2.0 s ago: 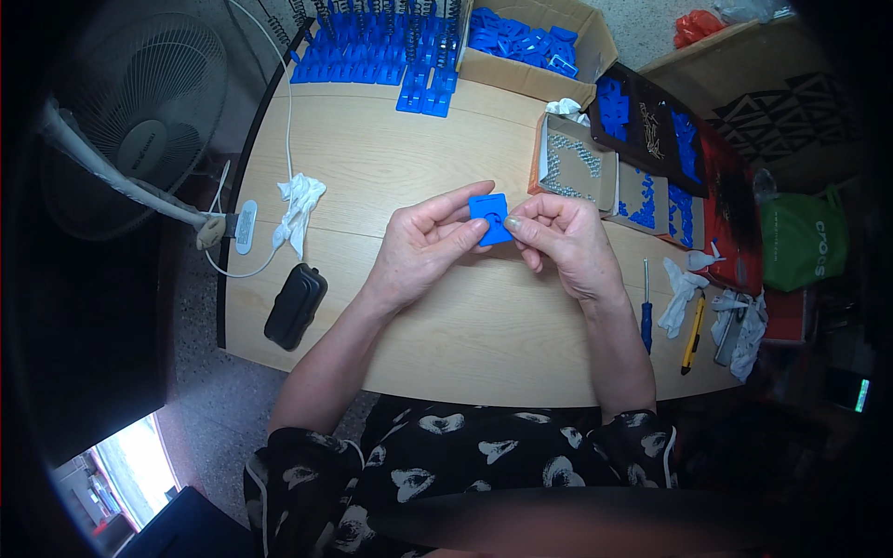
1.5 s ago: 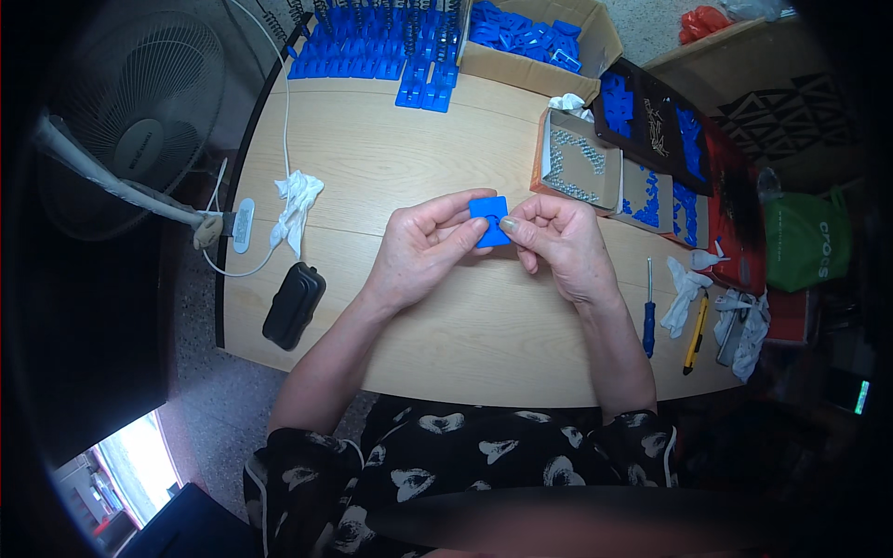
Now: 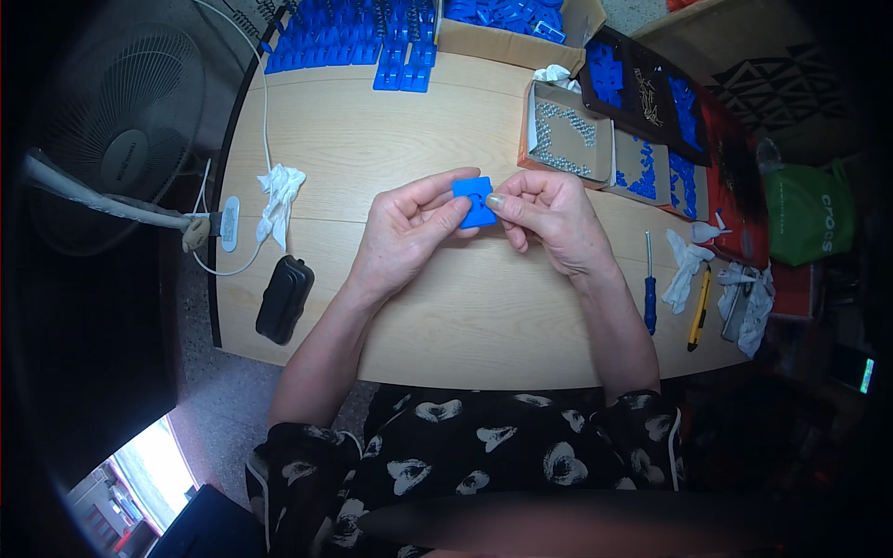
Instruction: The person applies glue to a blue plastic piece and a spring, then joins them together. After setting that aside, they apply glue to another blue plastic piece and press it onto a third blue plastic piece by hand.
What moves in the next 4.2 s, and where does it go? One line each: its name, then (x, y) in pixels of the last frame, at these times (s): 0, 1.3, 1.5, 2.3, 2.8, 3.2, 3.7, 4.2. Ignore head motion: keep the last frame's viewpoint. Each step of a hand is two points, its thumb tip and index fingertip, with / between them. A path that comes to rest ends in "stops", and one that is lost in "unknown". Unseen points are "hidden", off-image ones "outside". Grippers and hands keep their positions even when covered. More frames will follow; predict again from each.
square blue plastic piece: (474, 201) (494, 100) (499, 104) (482, 104) (482, 109) (485, 110) (487, 120) (494, 80)
left hand: (465, 202)/(472, 174) (465, 94)/(473, 86) (480, 111)/(478, 87) (463, 108)/(466, 91) (459, 111)/(467, 96) (464, 110)/(467, 96) (465, 122)/(472, 107) (470, 77)/(479, 59)
right hand: (495, 198)/(492, 206) (517, 105)/(517, 113) (521, 109)/(520, 113) (515, 105)/(508, 114) (507, 109)/(504, 118) (504, 114)/(505, 119) (505, 124)/(502, 127) (512, 89)/(512, 90)

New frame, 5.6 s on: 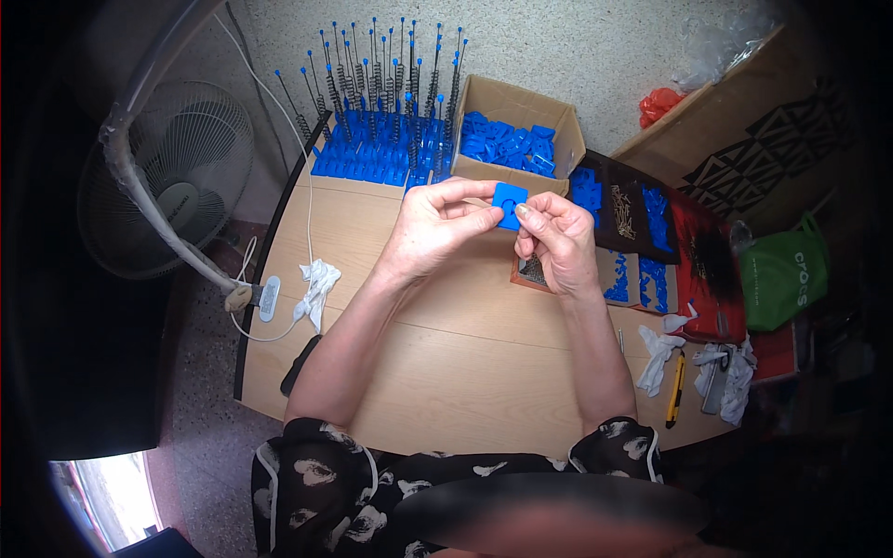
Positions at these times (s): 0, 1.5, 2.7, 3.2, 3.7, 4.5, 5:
square blue plastic piece: (509, 205) (490, 194) (509, 207) (497, 211) (496, 214) (495, 215) (489, 199)
left hand: (495, 213)/(499, 190) (481, 192)/(476, 164) (494, 212)/(493, 191) (488, 207)/(489, 195) (487, 210)/(488, 200) (484, 212)/(485, 203) (478, 198)/(480, 185)

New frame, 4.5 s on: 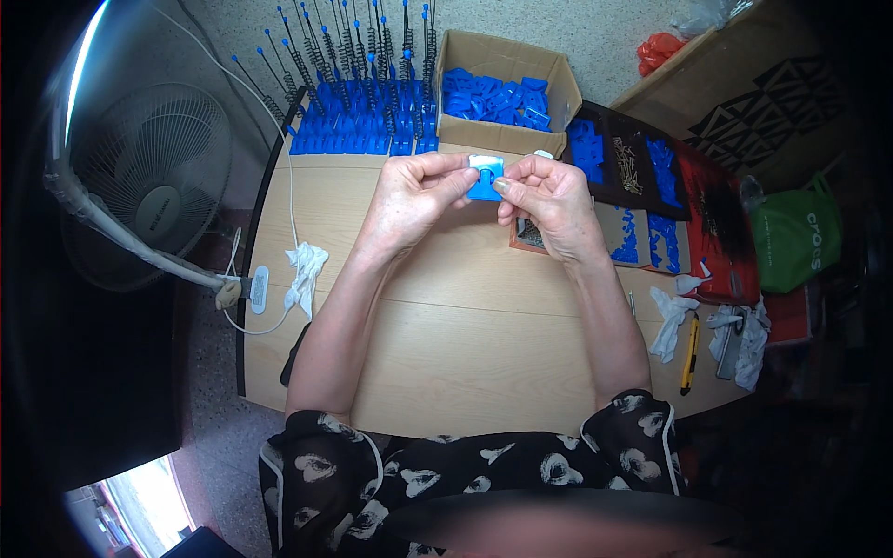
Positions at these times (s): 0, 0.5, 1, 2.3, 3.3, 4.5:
square blue plastic piece: (486, 177) (477, 160) (477, 154) (490, 161) (535, 109) (525, 92)
left hand: (473, 175)/(474, 165) (464, 160)/(467, 146) (464, 153)/(465, 140) (466, 155)/(479, 142) (521, 106)/(509, 54) (518, 111)/(513, 70)

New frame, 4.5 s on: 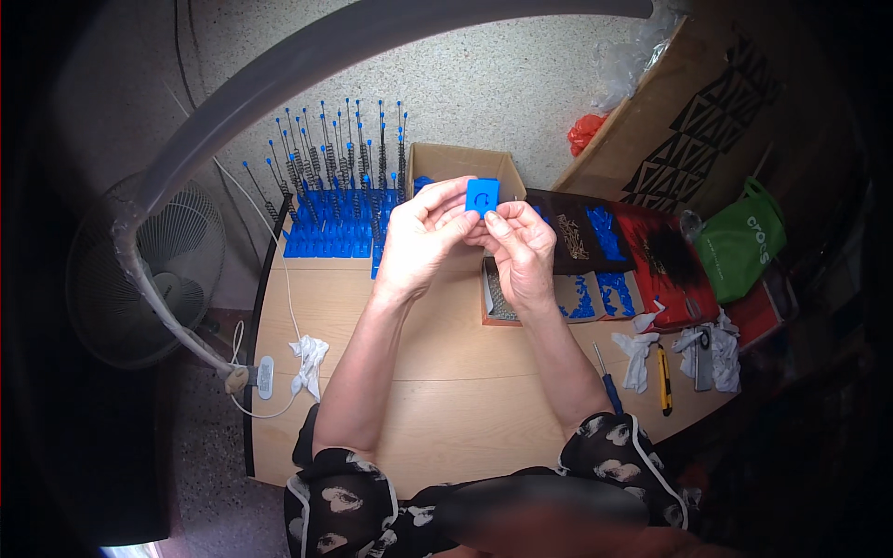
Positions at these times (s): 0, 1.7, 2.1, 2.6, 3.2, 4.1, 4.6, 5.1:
square blue plastic piece: (481, 197) (474, 203) (476, 206) (483, 213) (485, 213) (485, 215) (476, 215) (476, 218)
left hand: (478, 213)/(471, 180) (465, 207)/(465, 190) (467, 209)/(466, 193) (475, 218)/(475, 200) (477, 217)/(481, 201) (476, 220)/(480, 205) (462, 210)/(467, 200) (457, 204)/(465, 202)
right hand: (494, 216)/(494, 214) (509, 205)/(497, 209) (508, 205)/(499, 205) (489, 216)/(494, 207) (491, 220)/(496, 213) (490, 222)/(495, 215) (497, 214)/(489, 210) (494, 215)/(488, 213)

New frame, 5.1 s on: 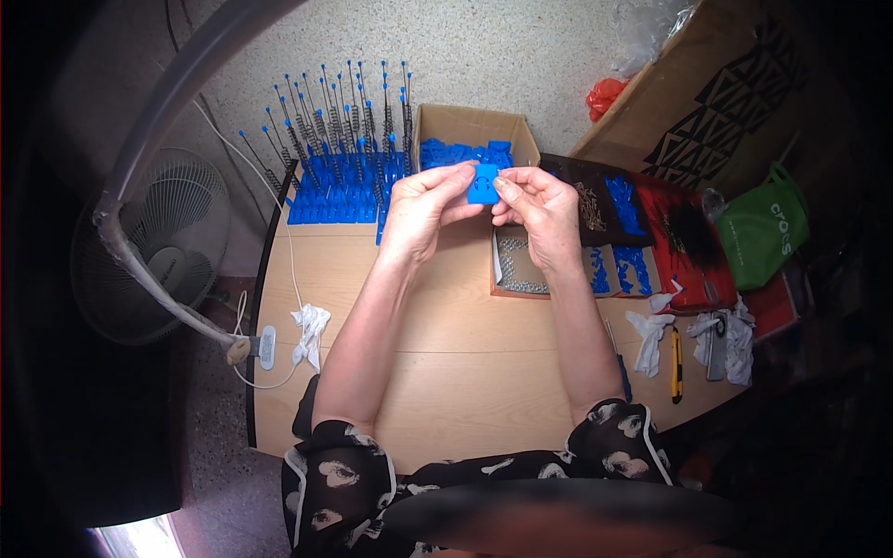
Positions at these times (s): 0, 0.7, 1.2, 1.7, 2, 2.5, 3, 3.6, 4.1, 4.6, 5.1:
square blue plastic piece: (483, 184) (486, 189) (476, 175) (450, 151) (456, 151) (466, 160) (476, 169) (481, 177) (484, 176) (475, 173) (470, 175)
small metal pin: hidden hidden (494, 180) (474, 196) (475, 194) (484, 189) (493, 184) (503, 171) (499, 176) (496, 181) (491, 186)
left hand: (462, 168)/(472, 166) (454, 161)/(476, 172) (466, 176)/(464, 152) (444, 166)/(430, 125) (448, 167)/(431, 121) (458, 174)/(442, 130) (468, 180)/(461, 145) (475, 188)/(470, 154) (480, 187)/(480, 152) (468, 167)/(464, 141) (466, 167)/(466, 145)
right hand: (501, 181)/(496, 179) (502, 184)/(497, 183) (501, 180)/(495, 177) (481, 195)/(474, 191) (481, 194)/(474, 192) unknown

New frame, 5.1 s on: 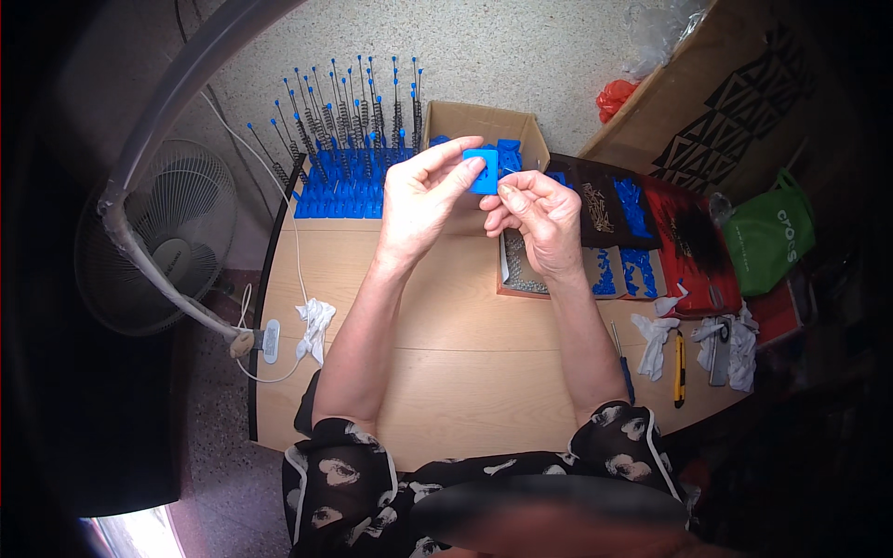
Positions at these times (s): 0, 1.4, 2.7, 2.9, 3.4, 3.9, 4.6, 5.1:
square blue plastic piece: (481, 172) (478, 176) (487, 175) (483, 181) (500, 189) (509, 138) (483, 147) (493, 160)
small metal pin: (502, 184) (497, 179) (503, 177) (500, 183) hidden hidden hidden (462, 320)
left hand: (478, 164)/(477, 141) (476, 168)/(474, 152) (480, 189)/(474, 174) (476, 195)/(469, 183) (490, 202)/(485, 192) (471, 145)/(489, 135) (464, 153)/(484, 132) (477, 171)/(491, 149)
right hand: (509, 187)/(497, 186) (505, 183)/(497, 187) (508, 180)/(498, 183) (505, 185)/(495, 186) (514, 177)/(506, 178) (535, 122)/(523, 122) (527, 207)/(520, 208) (467, 321)/(469, 321)

